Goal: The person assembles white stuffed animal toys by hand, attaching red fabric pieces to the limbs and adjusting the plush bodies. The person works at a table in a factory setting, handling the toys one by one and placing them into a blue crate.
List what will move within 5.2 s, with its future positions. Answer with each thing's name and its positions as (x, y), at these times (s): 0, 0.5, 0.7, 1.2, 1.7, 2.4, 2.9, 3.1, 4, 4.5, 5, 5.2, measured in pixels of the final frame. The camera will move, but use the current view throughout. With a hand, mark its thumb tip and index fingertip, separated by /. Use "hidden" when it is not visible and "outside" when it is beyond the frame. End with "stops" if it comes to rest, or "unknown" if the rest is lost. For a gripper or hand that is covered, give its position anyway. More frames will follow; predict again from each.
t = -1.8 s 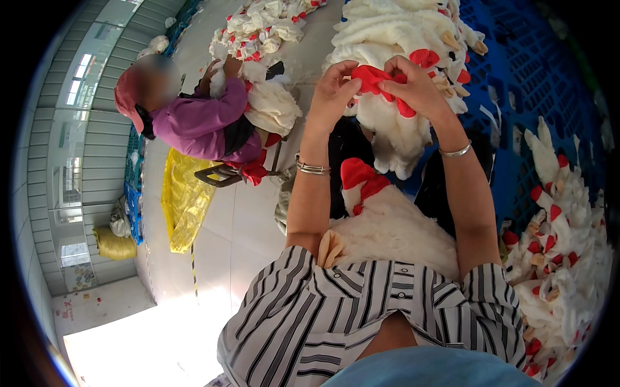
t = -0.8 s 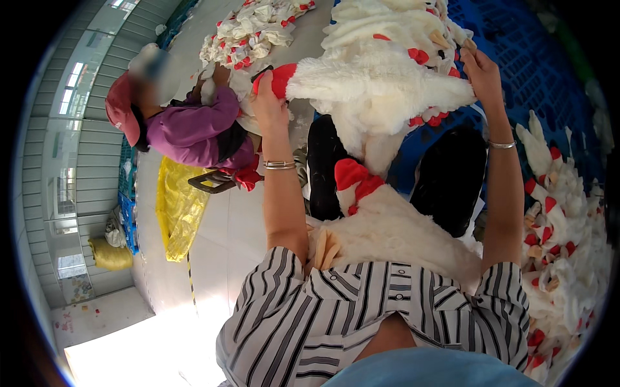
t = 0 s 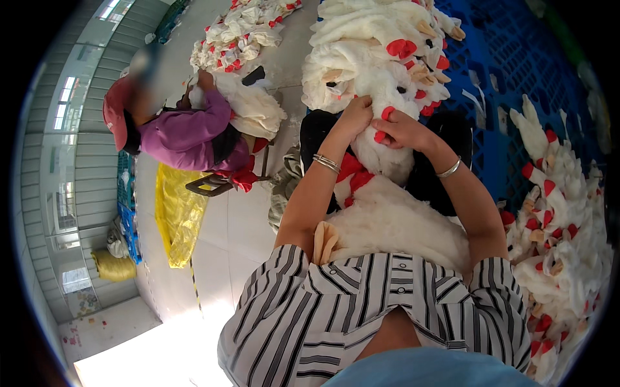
white plush lamb skin with red feet: (395, 227) (395, 227) (395, 227) (364, 239) (391, 204) (393, 61) (333, 138) (334, 146) (360, 156) (309, 213) (355, 152) (342, 229)
left hand: (377, 105)/(380, 102) (337, 88)/(345, 87) (346, 88)/(355, 88) (311, 99)/(326, 93) (361, 169)/(361, 150) (380, 152)/(396, 134) (338, 92)/(337, 71) (345, 85)/(346, 67) (385, 93)/(382, 72) (302, 54)/(325, 40) (319, 26)/(334, 19) (354, 119)/(350, 103)

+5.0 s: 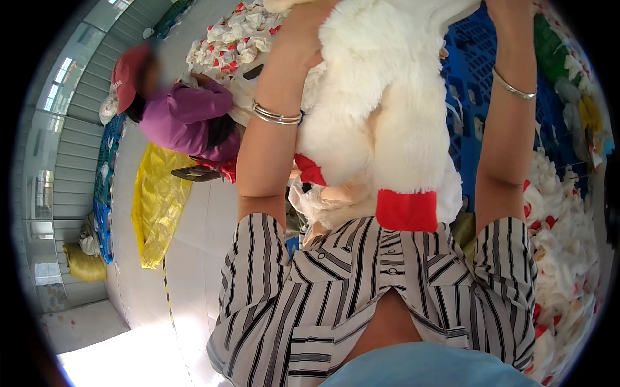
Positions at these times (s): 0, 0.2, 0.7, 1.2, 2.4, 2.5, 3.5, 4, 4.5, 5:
white plush lamb skin with red feet: (387, 68) (370, 147) (375, 151) (353, 126) (370, 125) (371, 126) (363, 114) (368, 70) (379, 146) (587, 184)
left hand: (350, 13)/(357, 13) (357, 97)/(352, 87) (323, 194)/(323, 182) (244, 110)/(247, 97) (289, 83)/(299, 64) (299, 82)/(309, 62) (267, 65)/(263, 62) (179, 8)/outside (366, 99)/(361, 108) (351, 104)/(357, 106)
right hand: outside (393, 85)/(387, 65) (413, 210)/(407, 188) (497, 122)/(493, 124) (440, 74)/(429, 72) (416, 84)/(409, 77) (436, 63)/(429, 62) (541, 39)/(529, 24) (400, 148)/(393, 140) (516, 147)/(512, 142)

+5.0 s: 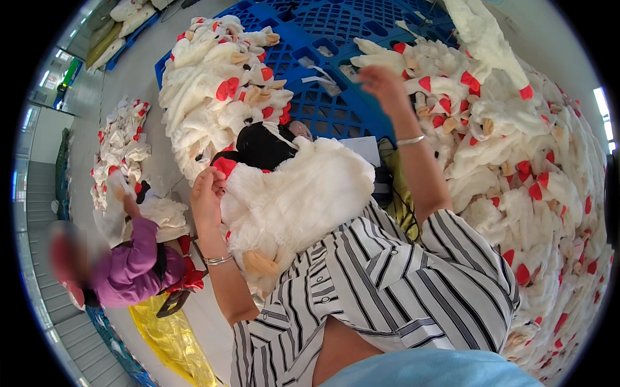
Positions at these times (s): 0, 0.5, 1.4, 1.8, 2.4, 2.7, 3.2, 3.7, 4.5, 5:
white plush lamb skin with red feet: (295, 198) (315, 175) (284, 189) (213, 168) (197, 194) (186, 205) (151, 243) (177, 229) (138, 330) (188, 268)
left hand: (210, 173)/(216, 169) (215, 176)/(221, 172) (177, 199)/(178, 183) (143, 206)/(154, 205) (141, 216)/(156, 207) (156, 203)/(177, 196) (213, 250)/(168, 190) (221, 210)/(187, 190) (104, 301)/(104, 284) (160, 252)/(175, 236)
right hand: (383, 70)/(376, 70) (263, 246)/(251, 231) (226, 198)/(209, 165) (261, 77)/(253, 70) (245, 156)/(224, 117) (231, 195)/(201, 155) (167, 117)/(169, 126) (194, 92)/(173, 112) (188, 57)/(177, 57) (210, 93)/(204, 105)

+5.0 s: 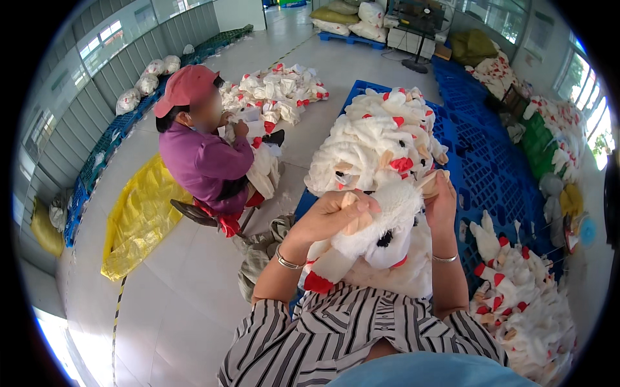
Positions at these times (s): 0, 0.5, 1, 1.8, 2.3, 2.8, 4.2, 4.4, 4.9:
white plush lamb skin with red feet: (373, 232) (384, 240) (386, 246) (392, 202) (382, 213) (383, 211) (480, 203) (514, 194) hidden
white plush lamb skin with red feet: (402, 276) (402, 276) (402, 276) (402, 276) (402, 276) (402, 276) (402, 276) (402, 276) (374, 252)
left hand: (364, 203)/(375, 209) (341, 208)/(350, 208) (400, 224)/(391, 217) (391, 163)/(388, 162) (358, 215)/(350, 198) (381, 249)/(379, 229) (336, 189)/(341, 184) (331, 189)/(336, 185) (342, 202)/(348, 202)
right hand: (444, 172)/(433, 171) (470, 182)/(460, 183) (455, 154)/(445, 154) (445, 205)/(428, 207) (414, 213)/(406, 209) (402, 238)/(400, 222) (515, 209)/(510, 203) (504, 204)/(501, 194) (389, 267)/(388, 253)

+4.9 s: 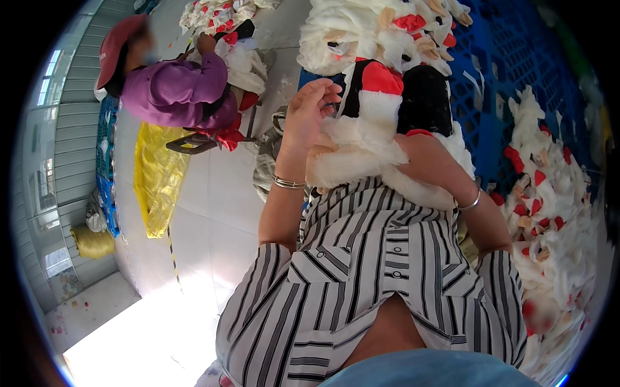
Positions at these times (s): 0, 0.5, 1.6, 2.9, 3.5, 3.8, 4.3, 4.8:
white plush lamb skin with red feet: (373, 155) (392, 161) (372, 121) (386, 132) (406, 124) (404, 119) (420, 121) (427, 83)
left hand: (320, 87)/(330, 84) (352, 114)/(361, 114) (337, 83)/(348, 78) (240, 75)/(250, 65) (362, 76)/(349, 60) (370, 67)/(360, 72) (390, 69)/(382, 67) (354, 7)/outside
right hand: (405, 165)/(401, 145) (453, 125)/(449, 96) (374, 196)/(368, 170) (492, 48)/(490, 75) (451, 15)/(448, 25) (428, 84)/(422, 77) (415, 123)/(406, 135) (475, 48)/(450, 39)

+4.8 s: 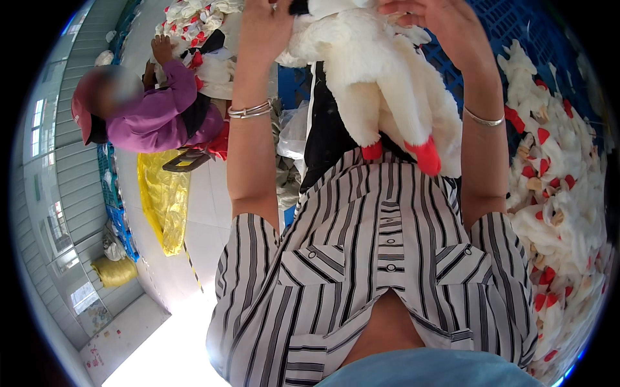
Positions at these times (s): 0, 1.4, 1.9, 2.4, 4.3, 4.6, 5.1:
white plush lamb skin with red feet: (373, 58) (356, 117) (361, 75) (372, 77) (366, 100) (393, 46) hidden
left hand: outside (274, 109)/(280, 101) (201, 116)/(201, 103) (312, 61)/(291, 34) (326, 69)/(323, 74) (284, 33)/(292, 38) (269, 53)/(275, 56)
right hand: (431, 3)/(402, 0) (326, 70)/(333, 52) (494, 13)/(488, 3) (463, 34)/(458, 32) (377, 63)/(390, 74) (465, 25)/(459, 14) (529, 65)/(523, 58)

